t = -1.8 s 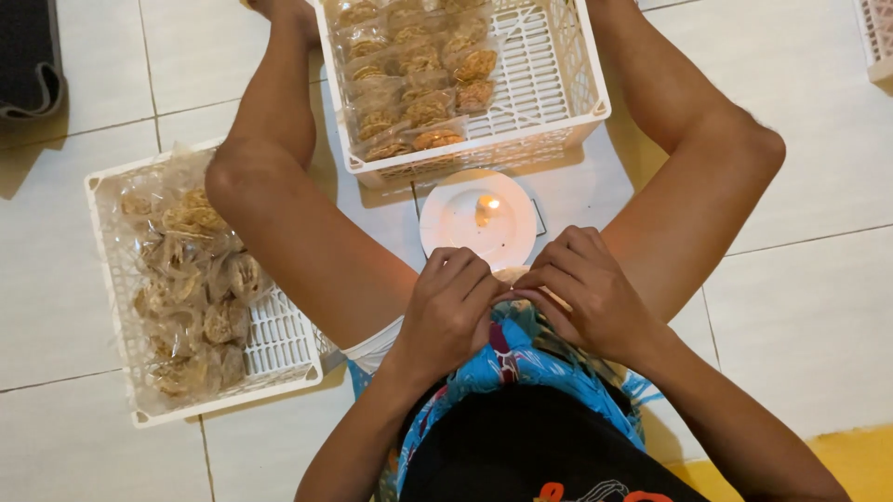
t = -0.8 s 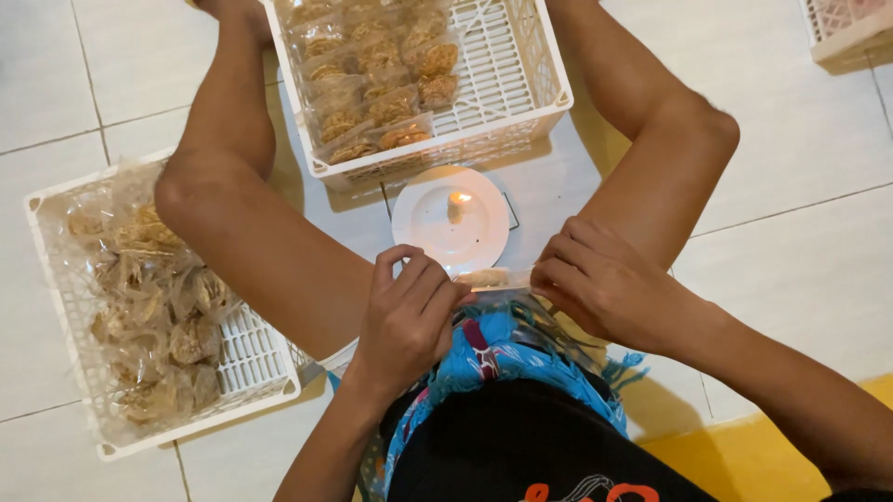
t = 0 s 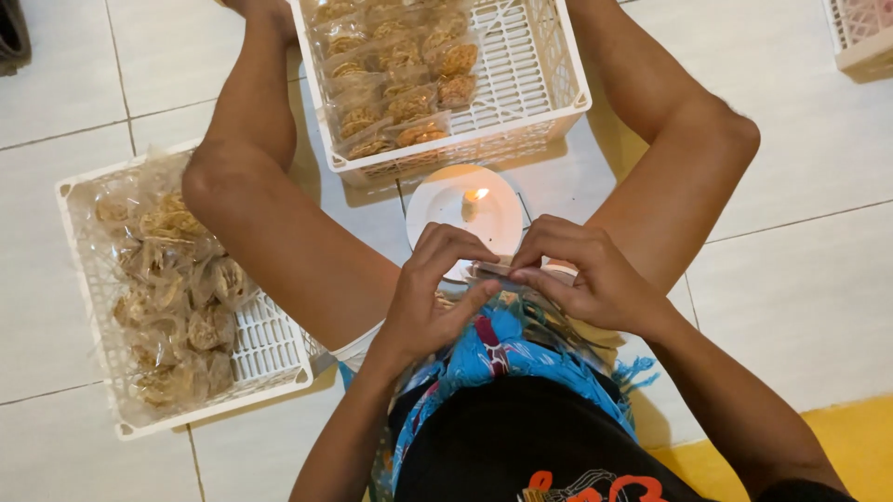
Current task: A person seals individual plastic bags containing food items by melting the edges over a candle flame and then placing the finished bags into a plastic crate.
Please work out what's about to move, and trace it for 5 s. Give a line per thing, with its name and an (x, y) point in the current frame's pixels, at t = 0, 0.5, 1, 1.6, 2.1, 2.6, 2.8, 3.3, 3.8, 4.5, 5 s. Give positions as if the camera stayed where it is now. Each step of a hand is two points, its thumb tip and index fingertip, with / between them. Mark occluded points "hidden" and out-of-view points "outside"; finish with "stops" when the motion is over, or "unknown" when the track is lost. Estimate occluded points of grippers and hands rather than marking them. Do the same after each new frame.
small clear plastic bag of snacks: (500, 271) (472, 255) (448, 240) (454, 241) (460, 247) (467, 263) (488, 262) (501, 260) (508, 259) (499, 274) (481, 276)
left hand: (500, 283)/(497, 260) (467, 213)/(467, 223) (448, 195)/(444, 200) (454, 196)/(450, 199) (461, 207)/(458, 213) (474, 223)/(470, 229) (481, 235)/(484, 236) (487, 262)/(484, 238) (481, 262)/(491, 264) (483, 275)/(511, 284) (457, 284)/(472, 291)
right hand: (514, 276)/(515, 276) (502, 232)/(503, 230) (473, 218)/(475, 228) (476, 219)/(479, 229) (484, 230)/(486, 238) (508, 240)/(508, 248) (525, 246)/(524, 244) (532, 242)/(531, 249) (545, 265)/(545, 265) (511, 290)/(514, 288) (527, 221)/(527, 215)

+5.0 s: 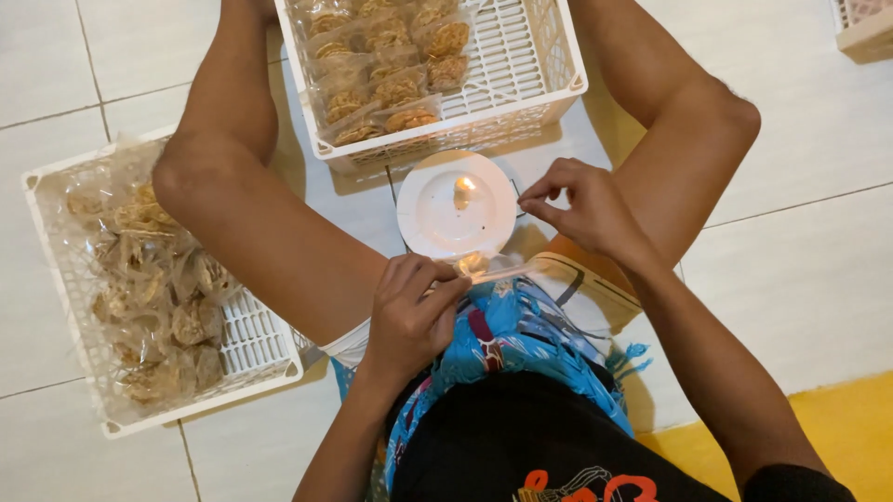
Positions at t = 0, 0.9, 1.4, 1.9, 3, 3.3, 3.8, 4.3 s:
small clear plastic bag of snacks: (481, 268) (479, 251) (479, 264) (488, 251) (451, 230) (454, 233) (463, 239) (476, 253)
left hand: (457, 276)/(472, 283) (473, 255)/(473, 257) (471, 244)/(474, 253) (473, 229)/(477, 232) (450, 177)/(445, 192) (454, 179)/(450, 185) (464, 191)/(454, 196) (489, 204)/(483, 212)
right hand: (529, 208)/(529, 202) (492, 252)/(487, 250) (494, 253)/(495, 255) (506, 227)/(502, 223) (478, 203)/(471, 210) (481, 205)/(474, 214) (493, 214)/(486, 223) (519, 223)/(514, 230)

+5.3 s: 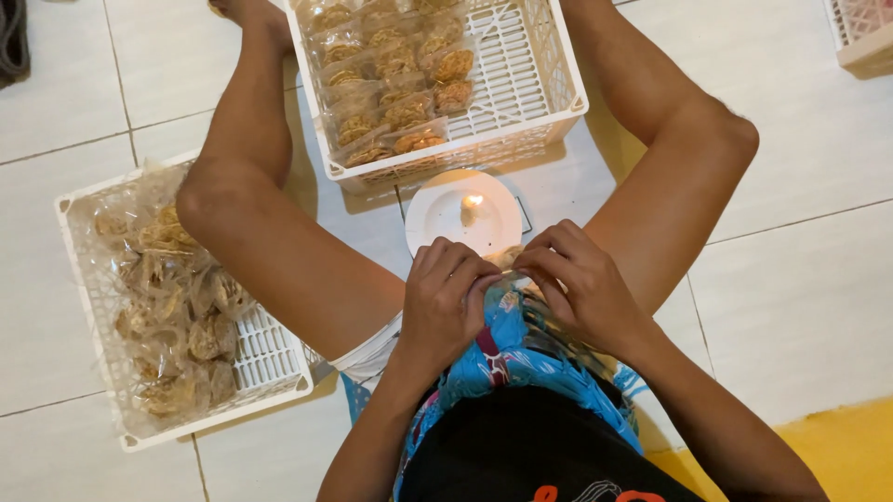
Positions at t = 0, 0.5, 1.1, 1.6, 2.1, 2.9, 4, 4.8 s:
small clear plastic bag of snacks: (502, 265) (505, 269) (503, 276) (477, 264) (467, 259) (463, 254) (483, 238) (518, 271)
left hand: (500, 266)/(499, 274) (490, 268)/(492, 273) (494, 267)/(491, 274) (459, 258)/(452, 262) (442, 250)/(439, 252) (433, 247)/(419, 234) (449, 211)/(437, 202) (492, 258)/(496, 252)
right hand: (524, 260)/(516, 265) (522, 271)/(512, 266) (519, 267)/(512, 265) (488, 228)/(484, 234) (482, 221)/(483, 221) (477, 210)/(479, 215) (511, 209)/(511, 214) (568, 257)/(565, 248)

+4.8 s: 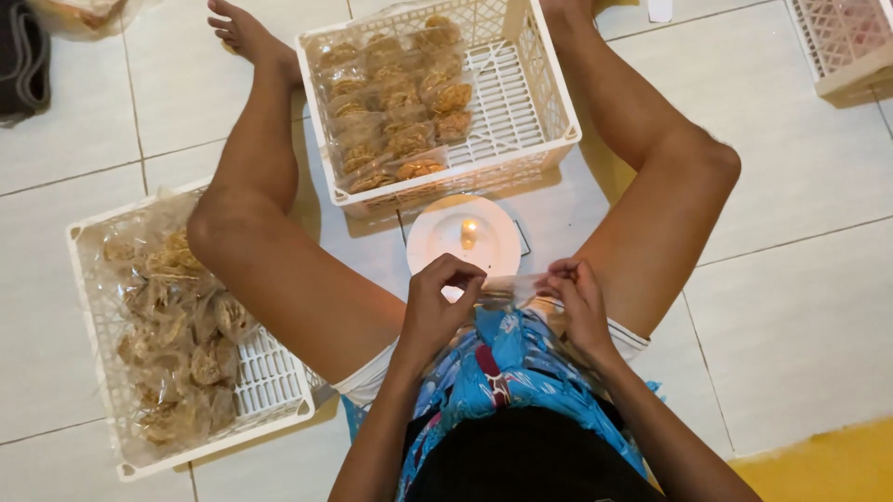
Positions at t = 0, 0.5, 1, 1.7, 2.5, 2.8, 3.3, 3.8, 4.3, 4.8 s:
small clear plastic bag of snacks: (508, 291) (478, 289) (489, 300) (499, 299) (486, 288) (455, 280) (443, 271) (443, 272) (446, 273) (451, 279)
left hand: (482, 279)/(485, 273) (473, 289)/(475, 285) (469, 293)/(485, 302) (470, 298)/(475, 305) (470, 259)/(482, 268) (455, 233)/(452, 243) (447, 228)/(442, 238) (448, 227)/(445, 238) (447, 231)/(449, 241) (451, 237)/(454, 248)
right hand: (557, 276)/(554, 267) (483, 282)/(483, 284) (503, 301)/(502, 301) (541, 308)/(546, 303) (498, 266)/(491, 271) (481, 254)/(479, 257) (473, 251)/(468, 257) (475, 251)/(471, 257) (476, 256)/(474, 263) (482, 261)/(480, 266)

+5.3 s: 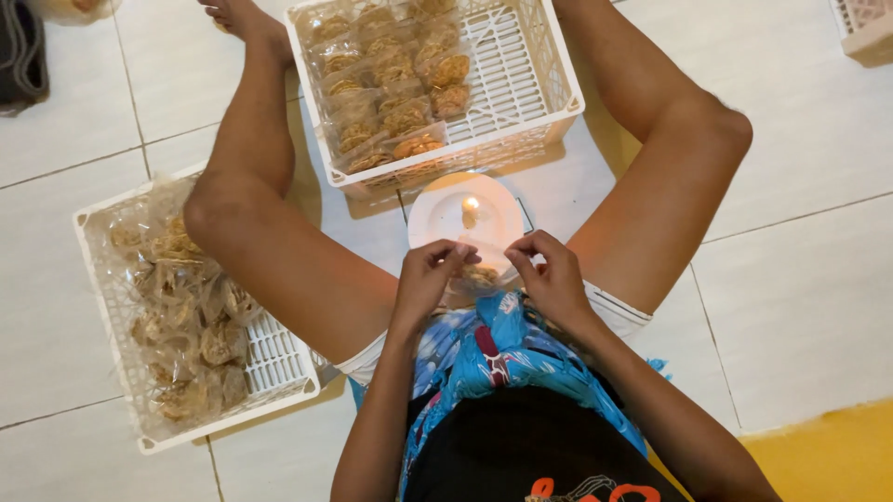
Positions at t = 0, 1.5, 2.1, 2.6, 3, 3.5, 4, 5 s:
small clear plastic bag of snacks: (481, 273) (497, 279) (502, 289) (503, 293) (495, 305) (491, 283) (470, 270) (437, 248)
left hand: (465, 251)/(476, 251) (492, 305)/(489, 289) (472, 294)/(483, 296) (471, 305)/(478, 298) (485, 313)/(489, 302) (485, 273)/(489, 273) (459, 233)/(474, 241) (452, 203)/(439, 207)
right hand: (508, 253)/(508, 253) (515, 275)/(510, 279) (527, 286)/(527, 288) (531, 293)/(535, 295) (507, 311)/(500, 310) (501, 274)/(496, 276) (487, 230)/(479, 227) (461, 233)/(460, 244)

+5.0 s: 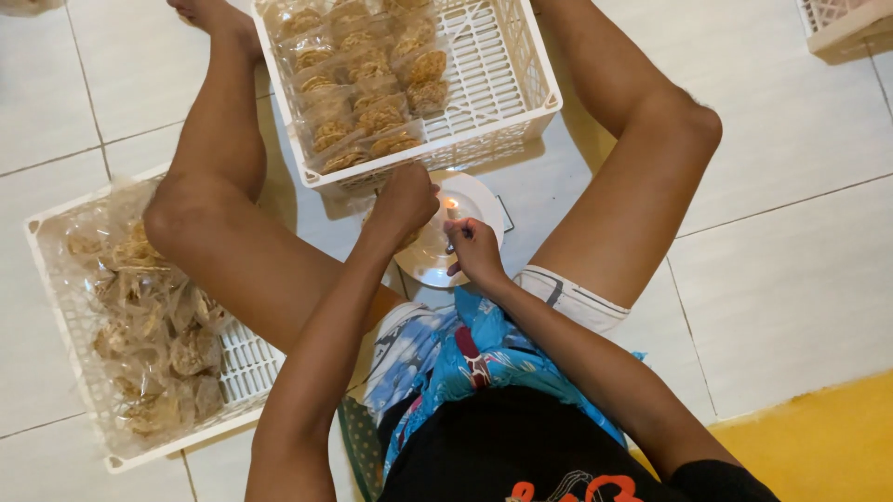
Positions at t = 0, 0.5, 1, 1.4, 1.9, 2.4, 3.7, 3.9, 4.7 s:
small clear plastic bag of snacks: (423, 237) (409, 226) (411, 227) (414, 234) (419, 245) (439, 261) (481, 280) (478, 299) (469, 297)
left hand: (437, 190)/(424, 195) (439, 193)/(428, 190) (443, 195)/(434, 193) (444, 200)/(435, 199) (449, 213)/(437, 211) (454, 223)/(448, 231) (484, 283)/(489, 285) (467, 283)/(481, 293) (439, 282)/(451, 295)
right hand: (447, 221)/(446, 232) (455, 220)/(456, 239) (459, 223)/(458, 237) (461, 230)/(460, 244) (464, 241)/(466, 255) (476, 253)/(480, 266) (490, 285)/(497, 290) (491, 291)/(496, 293) (511, 301)/(517, 298)

